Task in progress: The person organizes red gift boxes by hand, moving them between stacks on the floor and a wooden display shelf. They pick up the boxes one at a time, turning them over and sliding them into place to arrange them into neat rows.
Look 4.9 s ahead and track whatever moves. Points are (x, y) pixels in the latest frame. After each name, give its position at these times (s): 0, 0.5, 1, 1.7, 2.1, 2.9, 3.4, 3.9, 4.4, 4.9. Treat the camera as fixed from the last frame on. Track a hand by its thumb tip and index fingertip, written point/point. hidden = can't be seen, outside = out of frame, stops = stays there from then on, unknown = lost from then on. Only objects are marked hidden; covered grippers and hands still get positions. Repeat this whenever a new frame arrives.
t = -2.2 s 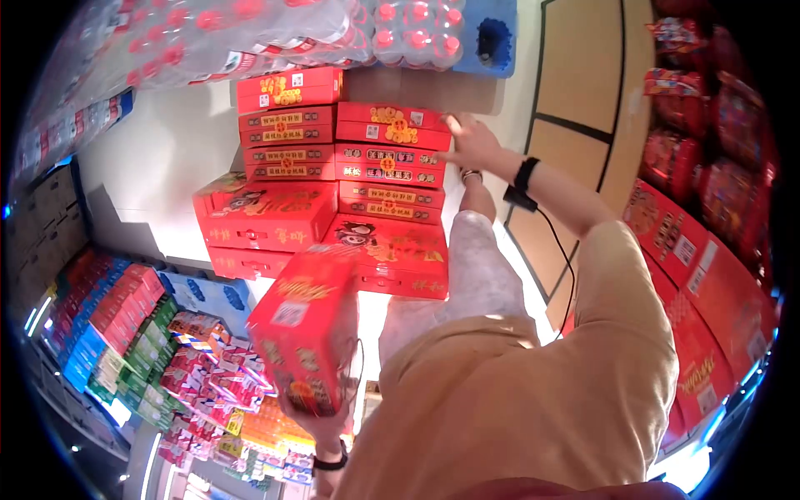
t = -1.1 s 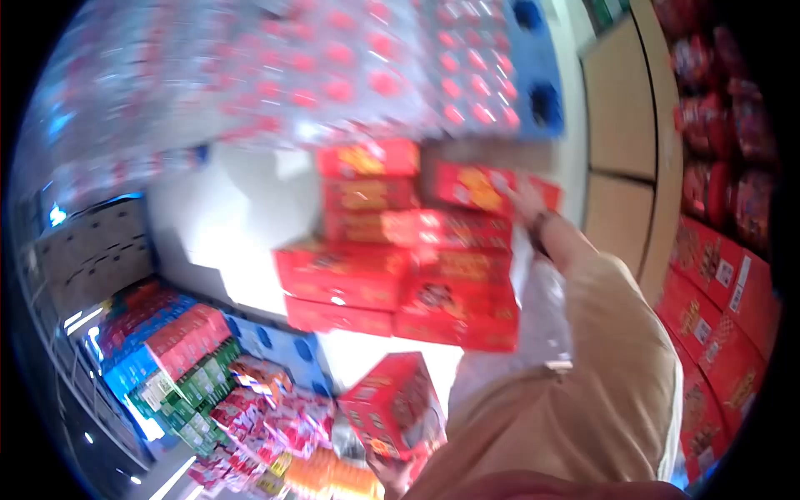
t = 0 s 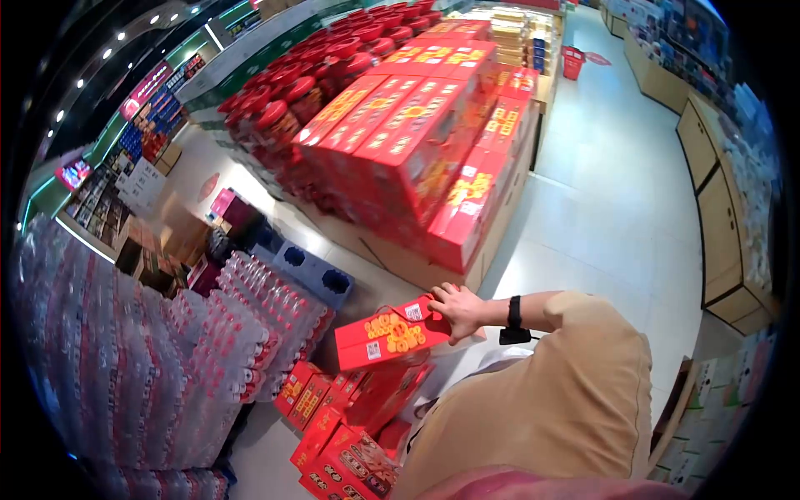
red nut pastry gift box with dark labels: (354, 467) (503, 331) (573, 93) (523, 36) (506, 46) (491, 37) stops
red gift box with cookie pictures: (391, 335) (602, 254) (677, 221) (668, 214) (658, 134) (552, 36) (523, 52) (518, 64) (517, 67) (517, 71)
left hand: (383, 466)/(339, 463) (519, 372)/(473, 315) (582, 89)/(557, 61) (528, 28)/(511, 14) (509, 36)/(496, 28) (551, 51)/(533, 39) (537, 66)/(523, 61) (537, 63)/(523, 62) (537, 64)/(523, 66) (538, 72)/(525, 71)
right hand: (454, 340)/(432, 306) (634, 288)/(638, 259) (684, 254)/(697, 242) (675, 242)/(692, 240) (675, 155)/(680, 143) (581, 24)/(569, 10) (544, 30)/(528, 20) (519, 41)/(506, 34) (514, 45)/(502, 37) (548, 65)/(535, 63)

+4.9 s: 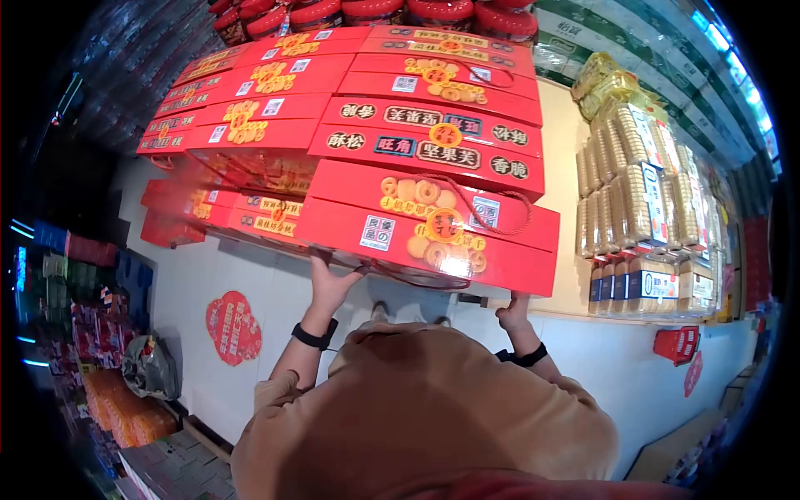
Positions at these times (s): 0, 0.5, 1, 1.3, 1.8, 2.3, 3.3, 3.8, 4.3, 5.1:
red gift box with cookie pictures: (429, 230) (422, 234) (421, 251) (427, 237) (425, 216) (418, 210) (431, 220) stops
left hand: (366, 270)/(327, 236) (354, 266)/(339, 240) (348, 235)/(354, 227) (339, 243)/(344, 233) (348, 251)/(330, 224) (345, 253)/(316, 227) (274, 349)/(269, 328) (229, 358)/(223, 346) (216, 371)/(216, 377) (166, 337)/(169, 339)
right hand: (488, 307)/(504, 274) (479, 284)/(488, 264) (482, 289)/(490, 277) (481, 275)/(488, 265) (487, 281)/(490, 273) (479, 284)/(481, 268) (466, 292)/(493, 286) (346, 316)/(359, 305) (235, 273)/(247, 264) (176, 234)/(184, 228)

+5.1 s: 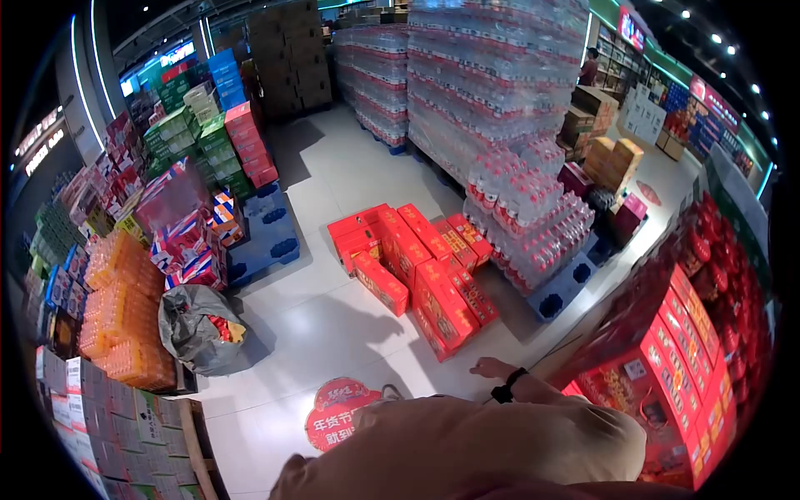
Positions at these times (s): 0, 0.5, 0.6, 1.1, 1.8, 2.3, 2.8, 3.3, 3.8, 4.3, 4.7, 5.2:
red nut pastry gift box with dark labels: hidden hidden hidden (484, 276) (477, 286) (481, 284) (509, 273) (487, 237) (395, 249) (383, 290) (369, 336) (365, 345)
left hand: (318, 436)/(319, 438) (364, 299)/(357, 300) (391, 297)/(384, 297) (459, 298)/(451, 296) (460, 317)/(451, 315) (460, 316)/(450, 314) (452, 301)/(443, 291) (427, 291)/(424, 261) (384, 294)/(376, 250) (385, 328)/(365, 293) (368, 359)/(343, 329) (374, 363)/(347, 330)
right hand: (470, 374)/(477, 371) (509, 353)/(511, 353) (512, 342)/(517, 347) (506, 302)/(512, 301) (483, 314)/(490, 301) (491, 313)/(494, 296) (511, 292)/(517, 284) (517, 271)/(528, 242) (448, 263)/(434, 240) (423, 291)/(402, 271) (486, 282)/(493, 280) (467, 327)/(471, 317)

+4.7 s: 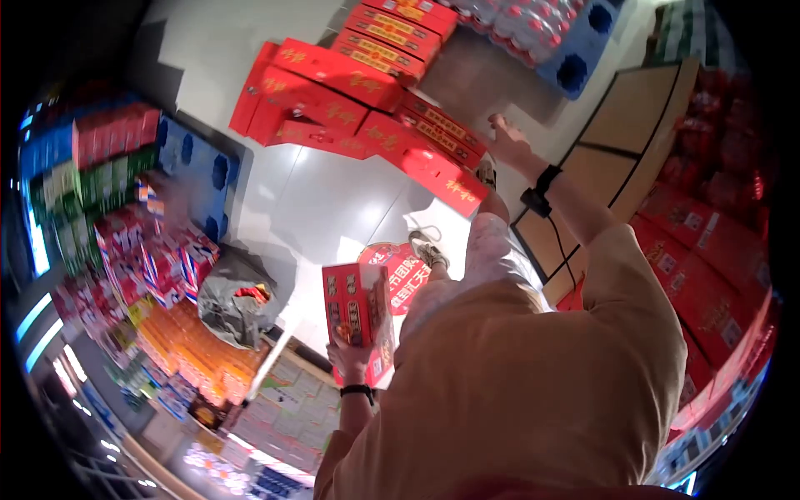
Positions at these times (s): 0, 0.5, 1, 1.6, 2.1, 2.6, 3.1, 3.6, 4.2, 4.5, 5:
red nut pastry gift box with dark labels: (359, 315) (362, 294) (375, 281) (363, 284) (345, 308) (331, 328) (365, 341) (524, 469) (623, 456) (628, 463) (638, 444)
red walnut cookie gift box with yellow labels: (441, 129) (441, 128) (442, 120) (461, 113) (523, 135) (513, 291) (508, 390) (519, 445) (529, 449) (567, 464) (626, 488)
left hand: (374, 341)/(330, 326) (382, 341)/(335, 324) (399, 332)/(352, 308) (385, 335)/(338, 321) (364, 328)/(323, 307) (356, 330)/(327, 305) (355, 373)/(327, 361) (486, 486)/(522, 495) (616, 456)/(644, 455) (615, 453)/(629, 466) (610, 435)/(626, 459)
right hand: (479, 138)/(488, 122) (470, 160)/(469, 139) (472, 149)/(474, 124) (488, 137)/(490, 114) (536, 178)/(561, 162) (510, 357)/(547, 342) (503, 419)/(525, 412) (498, 451)/(511, 456) (504, 459)/(509, 466) (535, 477)/(546, 481) outside

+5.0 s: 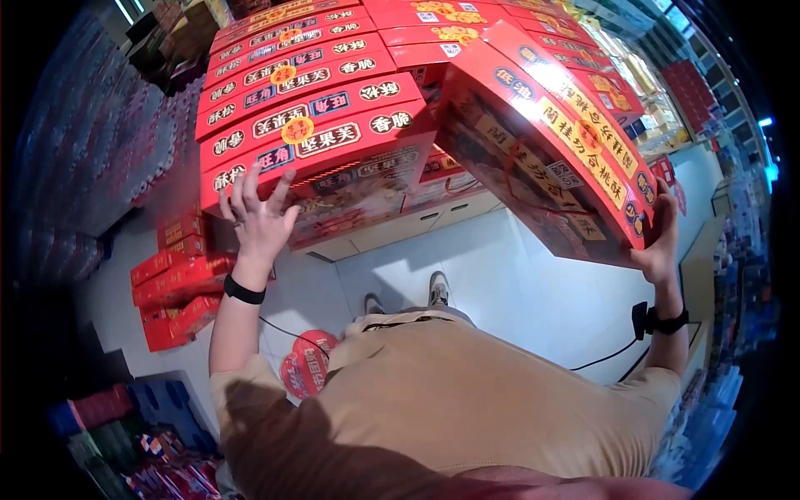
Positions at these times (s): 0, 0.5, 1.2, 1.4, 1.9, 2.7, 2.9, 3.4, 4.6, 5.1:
red nut pastry gift box with dark labels: (319, 150) (296, 153) (336, 135) (346, 128) (332, 133) (338, 130) (344, 130) (352, 125) (346, 131) (343, 124)
red walnut cookie gift box with yellow labels: (550, 144) (535, 154) (515, 137) (520, 139) (497, 108) (497, 100) stops
left hand: (292, 206)/(287, 169) (279, 211)/(263, 173) (444, 208)/(429, 160) (446, 187)/(436, 148) (433, 154)/(430, 115) (438, 152)/(434, 111) (440, 151)/(436, 110) (437, 154)/(434, 112) (440, 153)/(430, 111) (436, 155)/(427, 113)
right hand: (624, 250)/(653, 193) (629, 193)/(634, 144) (602, 163)/(594, 119) (599, 169)/(593, 122) (574, 130)/(567, 97) (582, 115)/(599, 96) (595, 110)/(617, 101) (581, 107)/(616, 100) (574, 119)/(614, 102) (561, 111)/(597, 96)

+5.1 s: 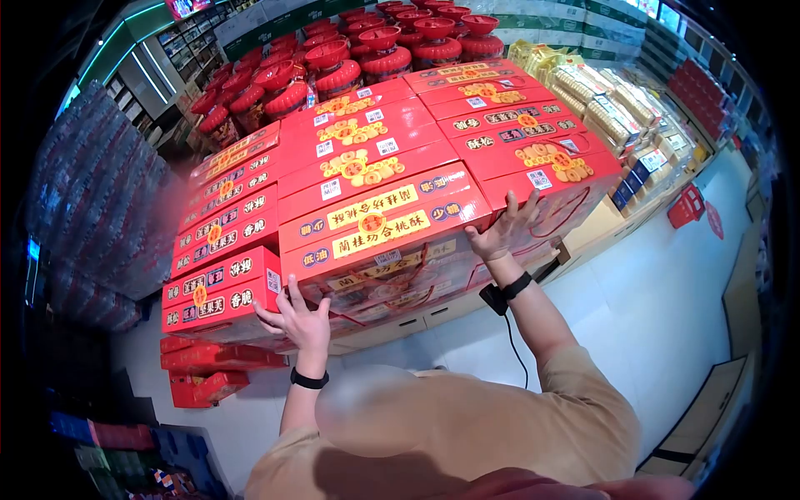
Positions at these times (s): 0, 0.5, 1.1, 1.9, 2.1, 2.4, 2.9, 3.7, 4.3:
red gift box with cookie pictures: (548, 175) (540, 175) (534, 186) (508, 186) stops
red nut pastry gift box with dark labels: (222, 295) (218, 296) (204, 314) (227, 299) (229, 297) (232, 292) (236, 292) stops
left hand: (326, 300)/(291, 274) (324, 297)/(291, 272) (316, 311)/(260, 297) (223, 343)/(191, 335) (224, 342)/(192, 333) (230, 343)/(197, 336) (235, 341)/(212, 324) (232, 340)/(217, 326) (231, 343)/(226, 330)
right hand: (461, 227)/(512, 190) (468, 226)/(511, 189) (472, 222)/(513, 190) (280, 328)/(274, 309) (277, 323)/(265, 306) (274, 321)/(255, 304) (249, 325)/(239, 304) (249, 318)/(243, 303) (252, 322)/(246, 303)

